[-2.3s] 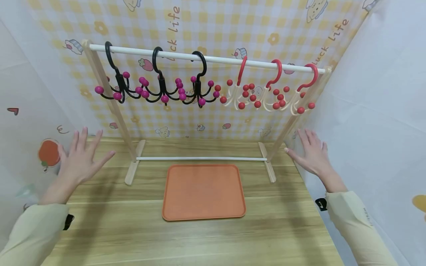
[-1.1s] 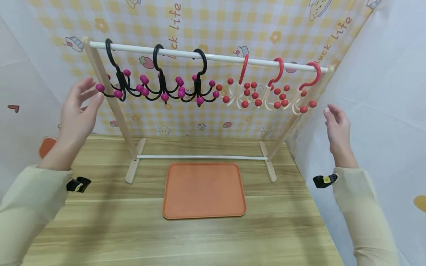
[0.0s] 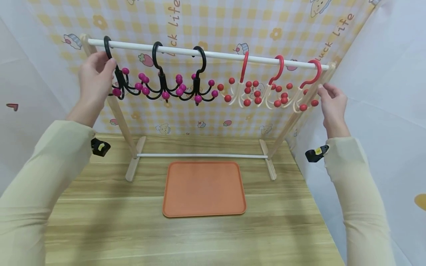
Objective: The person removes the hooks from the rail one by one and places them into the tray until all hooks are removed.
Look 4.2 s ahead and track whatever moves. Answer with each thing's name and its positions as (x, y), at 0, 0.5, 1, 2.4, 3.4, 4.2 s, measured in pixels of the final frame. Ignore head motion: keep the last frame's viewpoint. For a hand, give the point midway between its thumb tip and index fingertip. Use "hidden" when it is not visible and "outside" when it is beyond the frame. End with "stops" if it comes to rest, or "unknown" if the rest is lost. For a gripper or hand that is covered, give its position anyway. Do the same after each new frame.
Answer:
black hook with magenta balls: (119, 75) (119, 75) (120, 76) (123, 95) (157, 136) (174, 158)
left hand: (108, 52) (108, 46) (108, 44) (112, 69) (152, 120) (174, 147)

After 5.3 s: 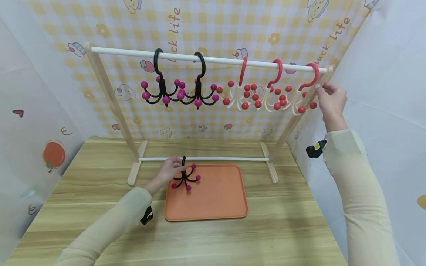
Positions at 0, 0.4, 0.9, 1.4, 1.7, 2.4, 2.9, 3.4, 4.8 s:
black hook with magenta balls: (162, 84) (162, 84) (162, 84) (162, 84) (162, 84) (162, 84) (162, 84) (162, 83) (153, 76)
left hand: (182, 167) (182, 167) (176, 160) (172, 138) (169, 123) (156, 81) (148, 70) (155, 62) (142, 45)

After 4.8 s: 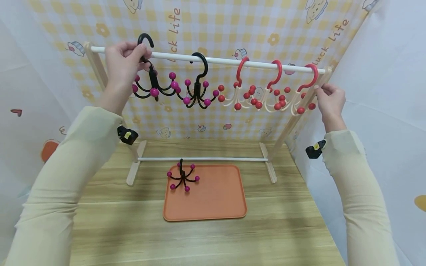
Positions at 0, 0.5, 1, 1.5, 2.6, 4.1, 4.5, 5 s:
black hook with magenta balls: (153, 76) (151, 92) (154, 116) (164, 133) (196, 153) (207, 174) stops
left hand: (142, 44) (137, 57) (143, 88) (160, 112) (197, 137) (209, 165) stops

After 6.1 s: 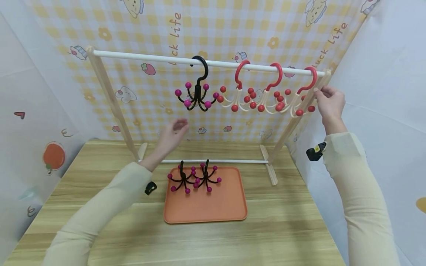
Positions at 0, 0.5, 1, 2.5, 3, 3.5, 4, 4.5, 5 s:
left hand: (185, 123) (150, 95) (115, 78) (106, 91) stops
right hand: (317, 84) (317, 83) (317, 84) (317, 84) (332, 77) (305, 84) (263, 94) (242, 93) (231, 87)

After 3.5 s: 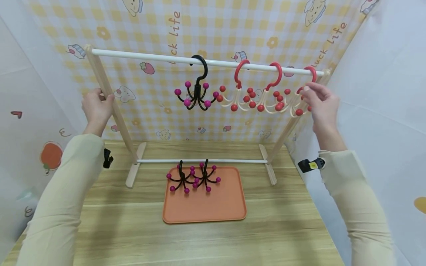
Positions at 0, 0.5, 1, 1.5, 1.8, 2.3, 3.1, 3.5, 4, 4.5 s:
black hook with magenta balls: (197, 90) (197, 90) (197, 90) (197, 90) (197, 90) (197, 90) (197, 90) (201, 90) (195, 89) (198, 116)
right hand: (304, 84) (263, 94) (242, 93) (230, 87) (224, 82) (210, 78) (202, 70) (200, 68) (197, 66) (197, 94)

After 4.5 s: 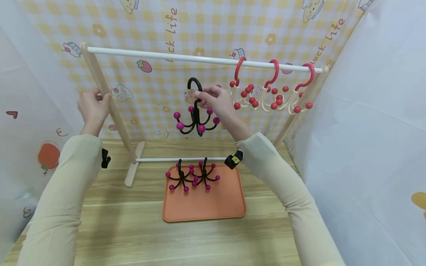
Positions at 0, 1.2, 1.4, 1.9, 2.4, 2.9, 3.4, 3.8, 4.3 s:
black hook with magenta balls: (196, 114) (213, 150) (218, 153) (226, 163) (228, 170) stops
right hand: (194, 92) (214, 133) (218, 138) (227, 149) (228, 159) (227, 163) (230, 163) (234, 146) (240, 121)

